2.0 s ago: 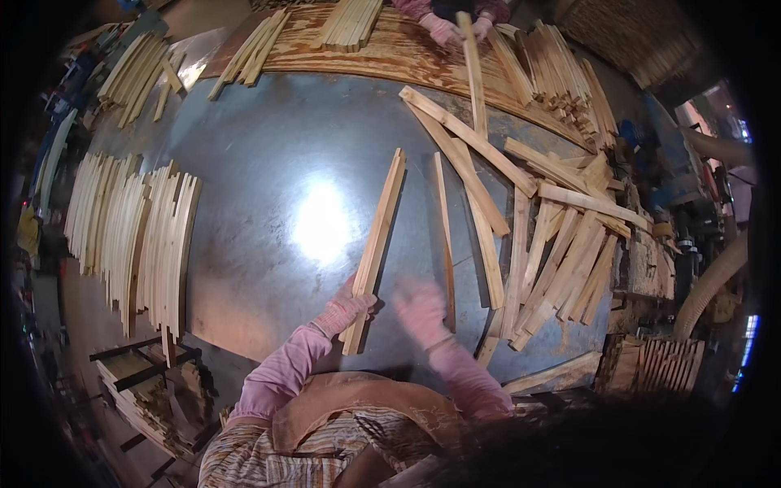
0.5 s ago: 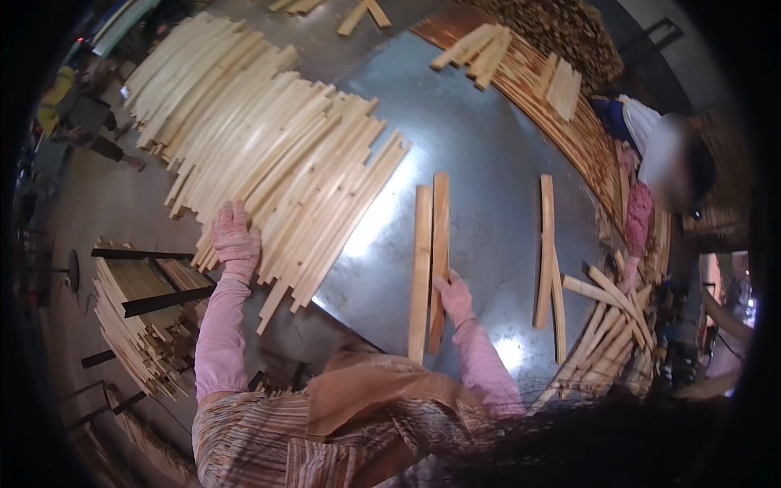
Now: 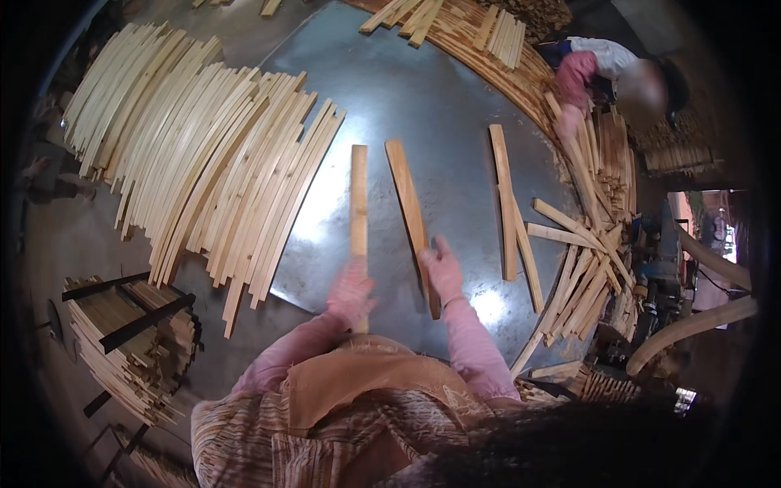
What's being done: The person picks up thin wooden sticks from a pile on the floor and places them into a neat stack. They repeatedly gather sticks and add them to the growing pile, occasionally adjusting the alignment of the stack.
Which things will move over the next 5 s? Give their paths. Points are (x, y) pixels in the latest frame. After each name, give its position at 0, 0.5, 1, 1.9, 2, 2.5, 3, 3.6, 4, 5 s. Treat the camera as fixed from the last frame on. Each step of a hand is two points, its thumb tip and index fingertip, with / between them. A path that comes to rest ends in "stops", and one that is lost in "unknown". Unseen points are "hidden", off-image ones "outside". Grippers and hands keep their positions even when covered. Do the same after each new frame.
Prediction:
pale wooden stick: (359, 232) (336, 228) (356, 185) (299, 210) (299, 210) (299, 210) (299, 210) hidden hidden hidden
brown wooden stick: (412, 226) (433, 110) (441, 26) stops
wooden stick: (504, 201) (504, 201) (504, 201) (448, 213) (454, 211) (393, 188) (379, 199) (327, 148) hidden hidden
pale wooden stick: (526, 250) (526, 250) (526, 250) (490, 227) (470, 225) (376, 204) (381, 211) hidden hidden hidden
pale wooden stick: (571, 226) (571, 226) (571, 226) (571, 226) (571, 226) (541, 190) (377, 228) (320, 205) hidden hidden
wooden stick: (567, 238) (567, 238) (567, 238) (567, 238) (567, 238) (567, 238) (567, 238) (567, 238) (567, 238) (548, 273)
left hand: (374, 302)/(369, 280) (332, 282)/(334, 250) (354, 214)/(351, 204) (413, 242)/(410, 242) (422, 251)/(413, 240) (340, 284)/(325, 255) (361, 260)/(346, 244) (323, 187)/(331, 192) outside (477, 261)/(471, 273)
right hand: (421, 258)/(433, 243) (438, 140)/(461, 129) (420, 249)/(428, 233) (478, 247)/(486, 235) (448, 242)/(446, 235) (509, 178)/(521, 175) (362, 275)/(373, 244) (357, 259)/(350, 257) (474, 249)/(482, 250) (498, 297)/(500, 301)

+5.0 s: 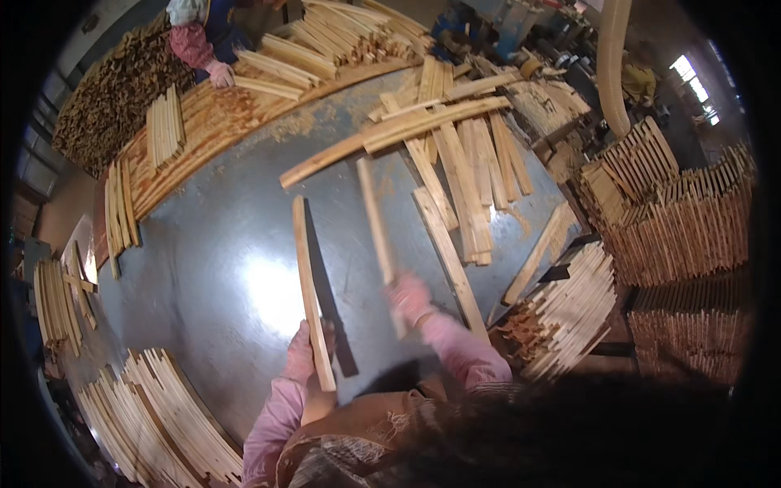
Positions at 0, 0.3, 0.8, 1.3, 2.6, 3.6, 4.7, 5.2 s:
wooden stick: (309, 293) (309, 285) (339, 276) (342, 279) (271, 375) (259, 386) hidden hidden
pale wooden stick: (379, 242) (325, 309) (352, 297) (357, 296) (279, 374) (254, 381) hidden hidden
pale wooden stick: (449, 259) (439, 244) (359, 297) (363, 296) (281, 353) (259, 361) hidden hidden
wooden stick: (421, 165) (421, 165) (420, 154) (370, 279) (274, 355) (281, 375) (284, 360) (248, 372)
pale wooden stick: hidden hidden hidden hidden (248, 310) (248, 310) (254, 260) (188, 246)
wooden stick: hidden hidden hidden hidden (252, 311) (252, 311) (252, 311) (225, 291)
left hand: (302, 318)/(322, 319) (307, 310)/(336, 311) (337, 302)/(365, 304) (346, 304)/(370, 302) (309, 416)/(282, 405) (269, 413)/(275, 403) (323, 422)/(328, 420) (293, 428)/(295, 420)
right hand: (383, 289)/(394, 283) (440, 294)/(453, 274) (422, 202)/(436, 182) (410, 285)/(418, 268) (290, 392)/(298, 363) (275, 394)/(270, 377) (304, 259)/(288, 226) (197, 230)/(205, 236)

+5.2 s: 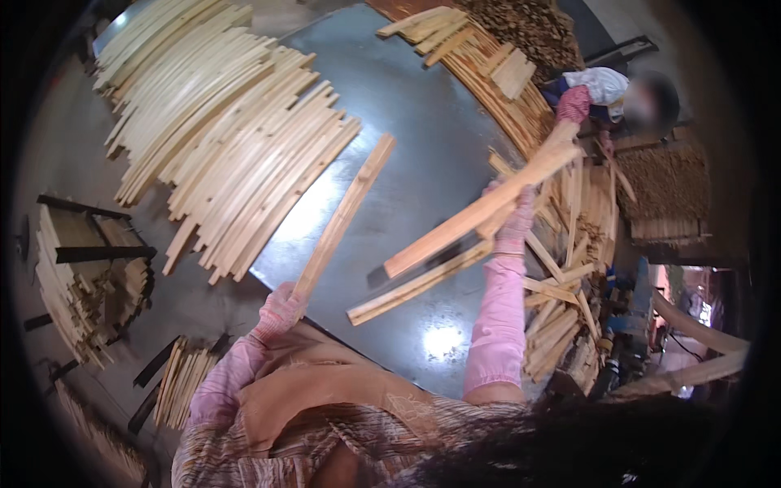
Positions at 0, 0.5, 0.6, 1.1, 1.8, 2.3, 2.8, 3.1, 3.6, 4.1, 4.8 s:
wooden stick: (342, 220) (257, 183) (249, 185) (378, 261) (483, 458) (454, 463) hidden hidden hidden hidden hidden
pale wooden stick: (525, 183) (323, 180) (311, 192) hidden hidden hidden hidden hidden hidden hidden hidden
wooden stick: (482, 213) (337, 182) (326, 197) hidden hidden hidden hidden hidden hidden hidden hidden
streaked wooden stick: (427, 281) (427, 281) (427, 281) (427, 281) (479, 269) (460, 281) (423, 297) (384, 275) (314, 220) (316, 220) hidden
wooden stick: hidden hidden hidden hidden hidden hidden (508, 222) (508, 222) (508, 222) (466, 227) (511, 264)
left hand: (303, 291)/(304, 287) (233, 292)/(235, 285) (226, 294)/(228, 285) (302, 291)/(306, 270) (397, 270)/(404, 250) (384, 298)/(376, 279) (393, 306)/(381, 289) (356, 265)/(363, 268) (283, 253)/(274, 237) (434, 264)/(428, 259) (485, 172)/(482, 159)
right hand: (530, 186)/(504, 179) (309, 194)/(338, 190) (294, 214)/(326, 205) (432, 268)/(451, 229) (459, 457)/(454, 458) (448, 458)/(440, 457) (490, 390)/(498, 387) (428, 327)/(431, 315) (439, 297)/(449, 288) (433, 262)/(427, 265) (493, 252)/(489, 253)

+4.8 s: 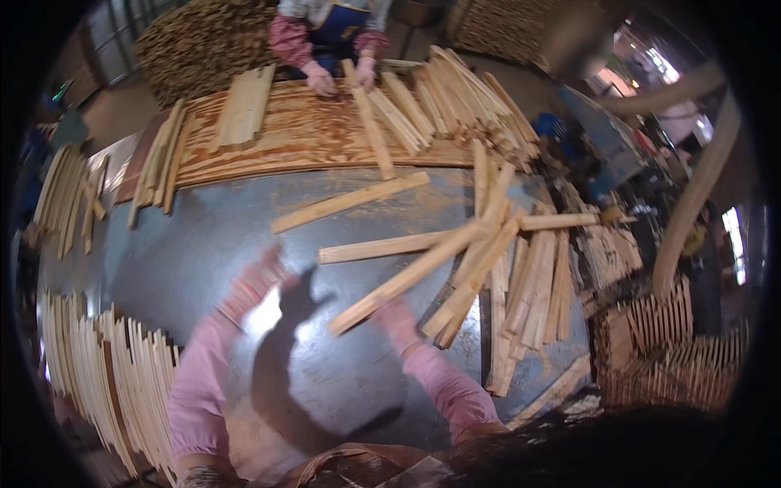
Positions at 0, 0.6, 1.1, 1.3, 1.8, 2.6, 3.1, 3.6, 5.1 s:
wooden stick: (409, 278) (345, 345) (340, 374) (298, 373) (213, 422) (192, 424) hidden hidden hidden
wooden stick: (470, 278) (457, 298) (369, 333) (329, 352) (213, 388) (189, 406) hidden hidden hidden
brown wooden stick: (473, 290) (457, 306) (381, 341) (367, 352) (344, 371) (272, 347) (228, 360) (209, 403) hidden
pale wooden stick: (397, 245) (397, 245) (397, 245) (397, 245) (397, 245) (386, 249) (247, 374) (198, 444) hidden
left hand: (252, 266)/(254, 244) (343, 362)/(343, 350) (349, 409)/(342, 385) (315, 417)/(295, 393) (233, 455)/(210, 447) (256, 402)/(289, 396) (235, 427)/(259, 417) (227, 468)/(239, 443) (264, 296)/(252, 281)
right hand: (374, 292)/(376, 292) (441, 317)/(454, 310) (357, 382)/(374, 365) (367, 377)/(355, 381) (343, 398)/(344, 390) (398, 255)/(392, 226) (269, 365)/(272, 357) (256, 403)/(259, 391) (471, 369)/(483, 351)

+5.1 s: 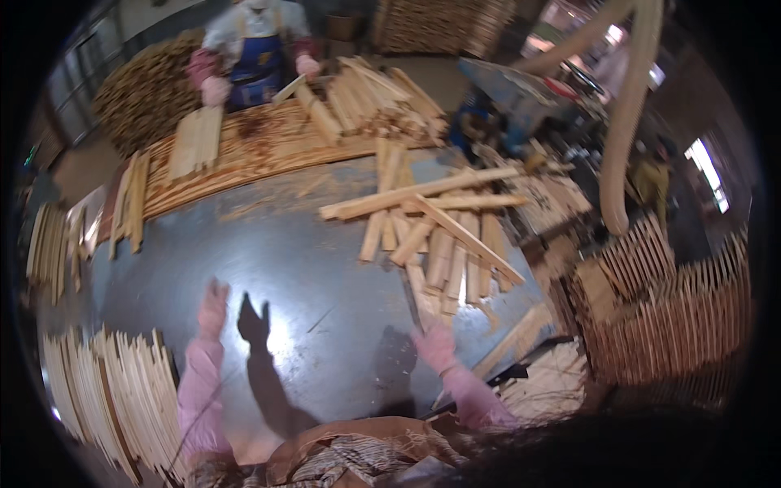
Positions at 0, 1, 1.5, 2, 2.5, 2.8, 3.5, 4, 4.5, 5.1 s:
pale wooden stick: (422, 299) (377, 306) (313, 328) (246, 365) (186, 397) hidden hidden hidden hidden hidden
loose heap of wooden sticks: (451, 250) (452, 266) (375, 295) (334, 299) (339, 292) stops
wooden stick: hidden hidden hidden (331, 251) (402, 305) (400, 370) (542, 423) hidden hidden hidden
wooden stick: hidden hidden (243, 295) (243, 295) (243, 295) (255, 288) (257, 344) (219, 375) (198, 398) (206, 411)
pale wooden stick: hidden hidden hidden hidden hidden hidden hidden (258, 299) (263, 297) (229, 347)
wooden stick: hidden hidden hidden hidden hidden hidden hidden (282, 304) (289, 292) (271, 333)
left hand: (224, 286)/(216, 277) (380, 339)/(368, 328) (328, 348)/(312, 336) (266, 386)/(255, 382) (220, 368)/(197, 351) (231, 330)/(218, 312) (270, 348)/(266, 342) (238, 400)/(223, 401) (231, 429)/(205, 414) (263, 395)/(268, 389)
right hand: (415, 331)/(426, 314) (469, 262)/(486, 253) (401, 301)/(406, 282) (359, 236)/(356, 245) (392, 326)/(397, 319) (395, 416)/(394, 411) (529, 430)/(533, 431) (524, 420)/(535, 418) (305, 372)/(298, 335) (271, 389)/(267, 375)

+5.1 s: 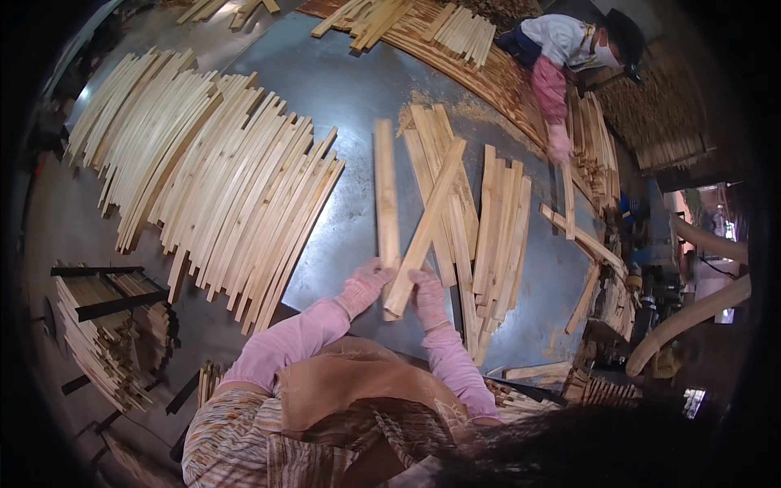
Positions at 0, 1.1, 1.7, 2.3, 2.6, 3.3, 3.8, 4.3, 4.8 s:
pale wooden stick: (387, 207) (326, 228) (326, 228) hidden hidden hidden hidden hidden hidden
wooden stick: (426, 226) (372, 239) (313, 240) hidden hidden hidden hidden hidden hidden
pale wooden stick: hidden (467, 264) (365, 240) (329, 233) (329, 233) hidden hidden hidden hidden
wooden stick: (430, 201) (430, 201) (425, 187) (375, 219) (341, 223) (340, 248) stops
wooden stick: (486, 220) (486, 220) (486, 220) (485, 217) (481, 227) (395, 221) (181, 436) (281, 447) hidden
wide wooden stick: hidden (454, 182) (454, 182) (454, 182) (454, 182) (454, 182) (448, 181) (450, 166) (446, 214)
left hand: (392, 271)/(388, 267) (363, 281)/(353, 276) (359, 280)/(345, 273) (352, 289)/(342, 278) (331, 290)/(325, 266) (316, 238)/(304, 226) (233, 443)/(238, 446) (290, 427)/(296, 423) (268, 342)/(270, 337)
right hand: (410, 273)/(407, 257) (446, 321)/(470, 307) (409, 264)/(426, 246) (459, 278)/(481, 257) (476, 278)/(479, 268) (464, 211)/(468, 198) (464, 201)/(475, 194) (466, 213)/(467, 198) (441, 229)/(467, 224)

